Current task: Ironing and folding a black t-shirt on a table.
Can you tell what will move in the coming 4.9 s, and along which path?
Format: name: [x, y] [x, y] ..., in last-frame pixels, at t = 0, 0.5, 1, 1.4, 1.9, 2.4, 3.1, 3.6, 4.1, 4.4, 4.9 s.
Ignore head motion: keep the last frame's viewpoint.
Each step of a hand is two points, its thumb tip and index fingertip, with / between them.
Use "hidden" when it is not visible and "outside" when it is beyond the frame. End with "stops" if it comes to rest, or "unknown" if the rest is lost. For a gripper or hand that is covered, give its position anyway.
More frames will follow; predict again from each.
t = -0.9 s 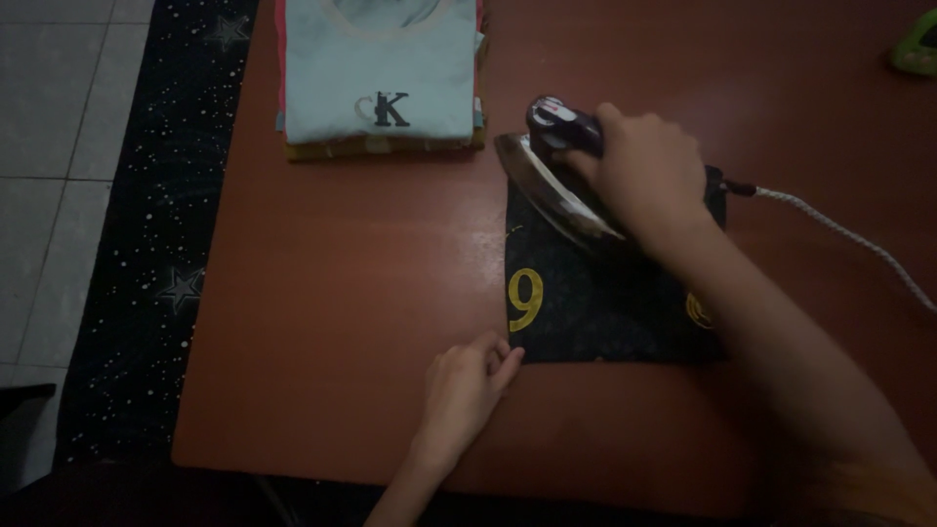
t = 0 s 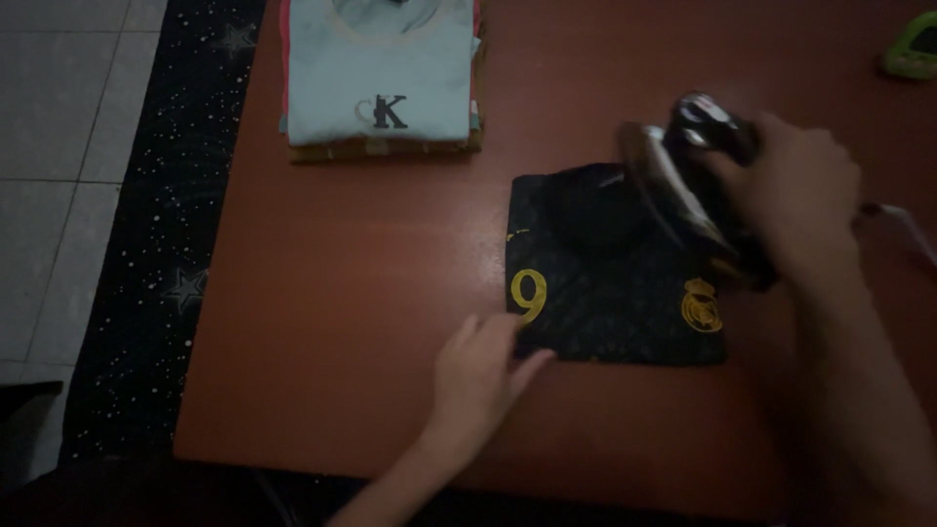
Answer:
black t-shirt with yellow print: [615, 266] [615, 260] [732, 162] [608, 219] [616, 210] [625, 147] [626, 268] [613, 280] stops
black and chrome clothes iron: [703, 193] [830, 242] [834, 250] [826, 245] [829, 239] [864, 253] [864, 253] [849, 257] [621, 293] [658, 215] [745, 208]
left hand: [546, 360]/[527, 329] [626, 350]/[654, 322] [714, 90]/[733, 87] [533, 187]/[532, 173] [576, 160]/[591, 171] [568, 136]/[606, 122] [554, 222]/[570, 156] [595, 376]/[610, 356] [582, 377]/[586, 364] [581, 370]/[584, 359] [563, 345]/[566, 332]
right hand: [701, 159]/[750, 137] [835, 202]/[873, 187] [833, 211]/[873, 192] [832, 203]/[883, 193] [840, 204]/[911, 176] [689, 219]/[692, 174] [682, 358]/[660, 322] [856, 232]/[900, 229] [639, 304]/[667, 273] [658, 200]/[697, 190] [758, 175]/[804, 152]

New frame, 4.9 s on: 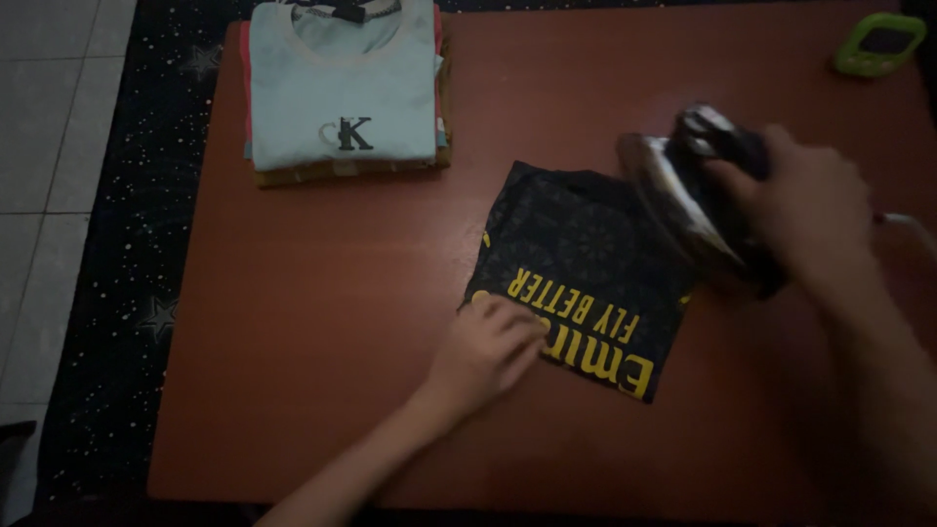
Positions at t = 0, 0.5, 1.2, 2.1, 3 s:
black t-shirt with yellow print: [583, 277] [587, 277] [618, 239] [362, 35] [358, 53]
black and chrome clothes iron: [710, 201] [822, 228] [828, 215] stops
left hand: [540, 345]/[541, 331] [515, 290]/[477, 239] [669, 340]/[669, 290] outside [308, 105]/[292, 74]
right hand: [720, 168]/[763, 144] [833, 189]/[877, 179] [631, 242]/[620, 259] outside [559, 244]/[543, 207]

